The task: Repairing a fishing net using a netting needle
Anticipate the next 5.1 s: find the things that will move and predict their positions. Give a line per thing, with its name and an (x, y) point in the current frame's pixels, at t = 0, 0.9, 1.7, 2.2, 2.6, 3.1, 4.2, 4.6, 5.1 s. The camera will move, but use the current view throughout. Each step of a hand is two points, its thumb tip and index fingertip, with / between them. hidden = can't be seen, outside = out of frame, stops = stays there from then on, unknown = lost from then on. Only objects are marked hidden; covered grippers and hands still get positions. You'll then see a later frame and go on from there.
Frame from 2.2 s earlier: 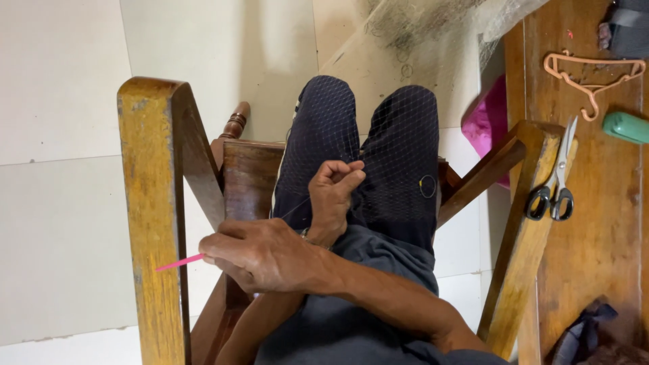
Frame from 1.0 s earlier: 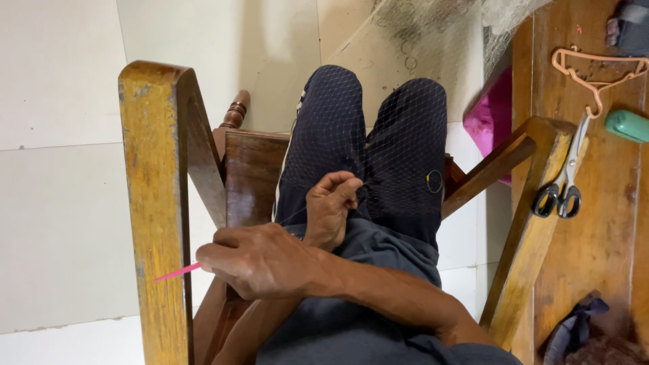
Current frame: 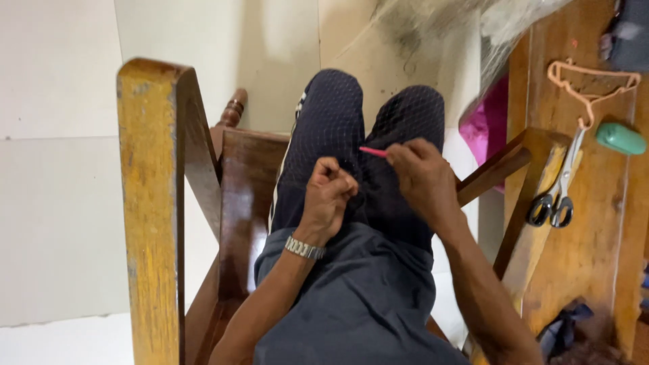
pink netting needle: (389, 155) (388, 197) (388, 192) (366, 178) (369, 184) (348, 171) (233, 354) (240, 342) (267, 277)
translucent fishing net: (393, 120) (403, 121) (406, 119) (407, 124) (403, 122) (404, 123) (409, 127) (400, 129) (399, 128)
left hand: (352, 186)/(335, 171) (358, 187)/(343, 171) (361, 187)/(347, 171) (363, 182)/(348, 162) (363, 185)/(356, 166) (357, 183)/(358, 170) (358, 200)/(352, 186) (347, 204)/(347, 206) (352, 199)/(355, 204)
right hand: (391, 159)/(390, 156) (396, 199)/(392, 190) (395, 199)/(391, 190) (375, 185)/(369, 177) (378, 194)/(374, 189) (345, 174)/(351, 167) (248, 353)/(228, 340) (234, 332)/(221, 344) (266, 274)/(251, 284)

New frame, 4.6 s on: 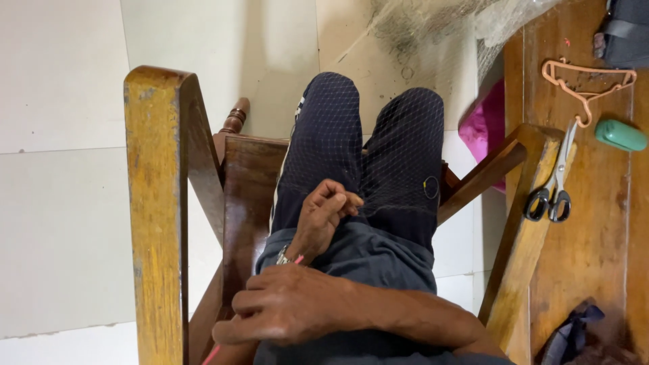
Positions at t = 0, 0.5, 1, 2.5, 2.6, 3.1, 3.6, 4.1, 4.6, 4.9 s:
pink netting needle: (238, 326) (265, 265) (397, 181) (359, 193) (345, 222) (271, 272) (236, 242) (255, 263) (261, 224) (261, 228)
translucent fishing net: (393, 124) (393, 123) (399, 120) (403, 123) (406, 123) (406, 121) (401, 117) (409, 119) (413, 121) (417, 122)
left hand: (344, 198)/(344, 200) (349, 193)/(352, 198) (353, 179)/(353, 184) (356, 177)/(356, 183) (357, 178)/(357, 184) (361, 191)/(362, 186) (364, 190)/(353, 187) (364, 195)/(358, 174) (351, 195)/(358, 185) (364, 194)/(368, 184)
right hand: (232, 316)/(220, 328) (264, 263)/(249, 271) (406, 178)/(401, 180) (360, 193)/(357, 189) (347, 212)/(340, 208) (285, 255)/(273, 266) (257, 235)/(238, 235) (258, 266)/(254, 263) (274, 218)/(257, 224) (267, 221)/(255, 231)

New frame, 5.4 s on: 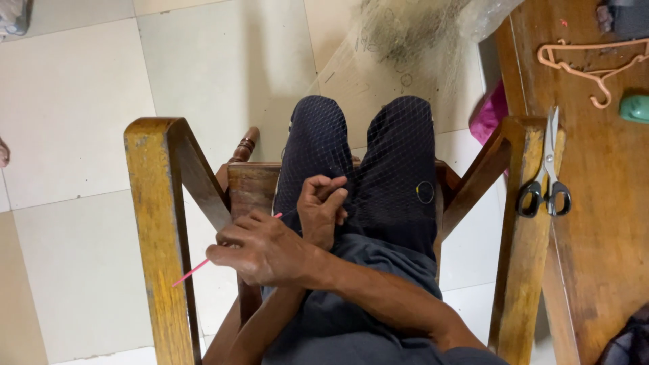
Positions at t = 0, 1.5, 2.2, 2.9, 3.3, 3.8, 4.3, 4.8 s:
pink netting needle: (218, 253) (224, 246) (209, 258) (372, 175) (364, 180) (336, 192) (326, 188) (230, 230)
translucent fishing net: (387, 127) (389, 127) (376, 127) (363, 132) (367, 130) (367, 130) (373, 130) (382, 131)
left hand: (343, 191)/(331, 185) (351, 185)/(335, 180) (346, 199)/(331, 192) (363, 215)/(357, 214) (363, 217)/(359, 217) (363, 221)/(360, 221) (364, 220)/(359, 221) (340, 201)/(335, 200)
right hand: (221, 248)/(213, 259) (224, 243)/(219, 247) (216, 254)/(212, 260) (381, 171)/(378, 178) (363, 179)/(363, 182) (333, 194)/(332, 190) (322, 191)/(324, 188) (231, 231)/(228, 231)

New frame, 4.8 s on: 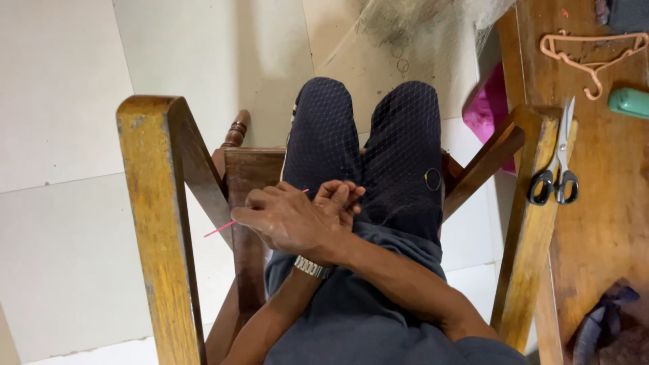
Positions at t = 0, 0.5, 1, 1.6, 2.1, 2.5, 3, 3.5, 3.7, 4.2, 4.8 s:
pink netting needle: (241, 219) (240, 241) (228, 237) (235, 246) (249, 243) (242, 252) (329, 155) (375, 192) (373, 192) (369, 192) (347, 167)
left hand: (347, 189)/(341, 188) (344, 189)/(332, 183) (346, 190)/(341, 186) (346, 191)/(341, 190) (342, 192)/(341, 194) (343, 191)/(342, 193) (344, 195)/(344, 194) (341, 183)/(340, 185) (344, 182)/(343, 186) (346, 181)/(345, 186) (345, 176)/(348, 177)
right hand: (244, 220)/(239, 220) (244, 241)/(237, 242) (231, 235)/(223, 239) (239, 244)/(236, 247) (253, 242)/(252, 246) (246, 247)/(247, 254) (337, 160)/(338, 165) (378, 194)/(372, 189) (376, 195)/(373, 190) (368, 193)/(361, 187) (349, 168)/(346, 155)

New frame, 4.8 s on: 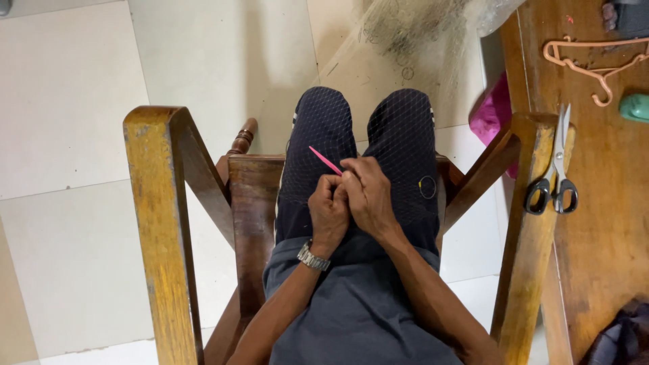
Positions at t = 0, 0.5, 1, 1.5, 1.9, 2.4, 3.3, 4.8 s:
pink netting needle: (342, 173) (335, 168) (326, 136) (364, 170) (375, 176) (346, 191) (307, 188) (236, 282)
left hand: (342, 182)/(344, 184) (343, 181)/(347, 182) (343, 180)/(343, 183) (343, 179)/(343, 182) (344, 181)/(344, 184) (342, 183)/(345, 186) (340, 192)/(344, 195) (337, 198)/(336, 198)
right hand: (344, 174)/(342, 162) (328, 164)/(348, 172) (324, 140)/(325, 143) (365, 171)/(365, 168) (375, 175)/(373, 173) (341, 194)/(332, 184) (291, 191)/(290, 185) (241, 276)/(226, 277)

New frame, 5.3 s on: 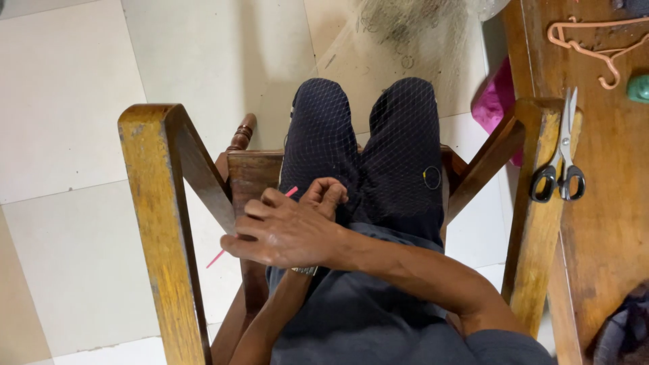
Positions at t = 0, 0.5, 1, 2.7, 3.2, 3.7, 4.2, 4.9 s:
pink netting needle: (241, 235) (359, 145) (374, 171) (264, 291) (284, 235) (302, 237) (340, 238) (337, 245)
translucent fishing net: (391, 114) (383, 105) (384, 115) (394, 108) (395, 109) (405, 111) stops
left hand: (340, 184)/(341, 186) (340, 181)/(338, 182) (339, 181)/(339, 183) (342, 186)/(340, 191) (345, 184)/(337, 178) (339, 182)/(335, 170) (311, 183)/(308, 179) (353, 190)/(344, 172)
right hand: (232, 240)/(232, 242) (363, 146)/(357, 145) (375, 171)/(373, 168) (272, 273)/(266, 277) (299, 256)/(285, 253) (307, 232)/(297, 233) (340, 237)/(337, 233) (338, 249)/(329, 236)

